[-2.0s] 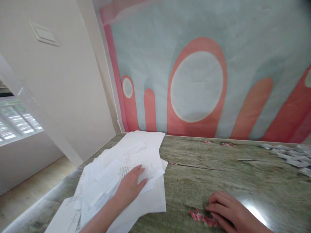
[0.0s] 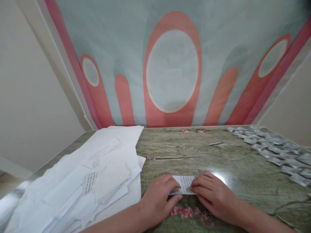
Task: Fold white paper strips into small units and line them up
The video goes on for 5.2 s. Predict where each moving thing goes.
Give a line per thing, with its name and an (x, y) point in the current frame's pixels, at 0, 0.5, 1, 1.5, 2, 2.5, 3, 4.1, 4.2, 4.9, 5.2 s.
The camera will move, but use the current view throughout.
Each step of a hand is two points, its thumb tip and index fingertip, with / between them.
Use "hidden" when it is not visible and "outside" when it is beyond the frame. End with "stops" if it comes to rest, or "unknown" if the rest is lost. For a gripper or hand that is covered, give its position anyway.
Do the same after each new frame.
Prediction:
small white paper strip with writing: (183, 184) (183, 183) (182, 182) (181, 181) (182, 180) (180, 179) stops
left hand: (180, 199)/(181, 193) (177, 192)/(180, 195) (174, 185)/(178, 178) (174, 185)/(177, 175) (172, 185)/(180, 178) outside/(189, 189) stops
right hand: (197, 192)/(191, 195) (196, 191)/(191, 193) (194, 185)/(192, 189) (194, 180)/(194, 186) (193, 179)/(193, 183) (194, 180)/(192, 182) (195, 181)/(190, 177) (197, 179)/(188, 169) (197, 179)/(188, 169) (192, 183)/(189, 176) (192, 185)/(191, 179)

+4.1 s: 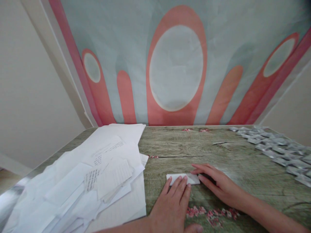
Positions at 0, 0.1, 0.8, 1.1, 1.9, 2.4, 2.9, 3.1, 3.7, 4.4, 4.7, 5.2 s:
small white paper strip with writing: (183, 178) (183, 178) (182, 178) (182, 178) (182, 169) stops
right hand: (202, 178)/(192, 167) (202, 177)/(193, 167) (197, 182)/(193, 175) (197, 184)/(196, 178) (198, 174)/(194, 169) (196, 177)/(186, 168) (197, 177)/(186, 170) (198, 177)/(185, 171) (199, 178)/(184, 170) (208, 176)/(196, 171) (202, 178)/(191, 172) (202, 178)/(188, 172)

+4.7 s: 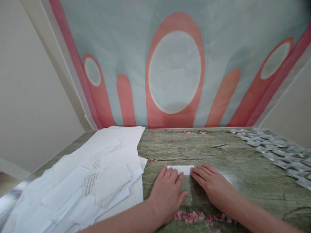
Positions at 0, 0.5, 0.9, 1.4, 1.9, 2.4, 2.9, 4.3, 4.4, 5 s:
small white paper strip with writing: (181, 170) (182, 170) (181, 170) (180, 170) (186, 175) (188, 176) (188, 175) (190, 176) stops
left hand: (191, 194)/(186, 175) (183, 188)/(175, 177) (176, 184)/(172, 180) (176, 177)/(175, 165) (175, 177)/(180, 171) (179, 175)/(177, 167) (177, 172)/(177, 168) (182, 175)/(181, 180) (181, 174)/(181, 180) (182, 177)/(181, 182)
right hand: (202, 182)/(190, 175) (202, 182)/(188, 175) (205, 181)/(192, 175) (201, 181)/(189, 176) (197, 180)/(191, 167) (197, 179)/(192, 172) (198, 178)/(193, 168) (198, 171)/(200, 181) (198, 171)/(201, 181) (196, 176)/(194, 176)

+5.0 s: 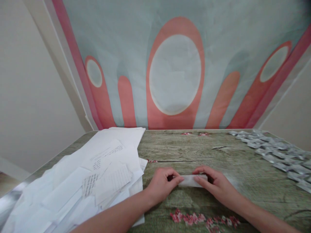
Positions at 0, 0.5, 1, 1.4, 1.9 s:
left hand: (182, 179)/(181, 184) (187, 182)/(184, 183) (197, 185)/(187, 178) (194, 181)/(188, 180) (190, 178)/(189, 179)
right hand: (196, 178)/(194, 177) (194, 181)/(194, 187) (195, 179)/(193, 185) (196, 178)/(194, 185) (197, 177)/(196, 184)

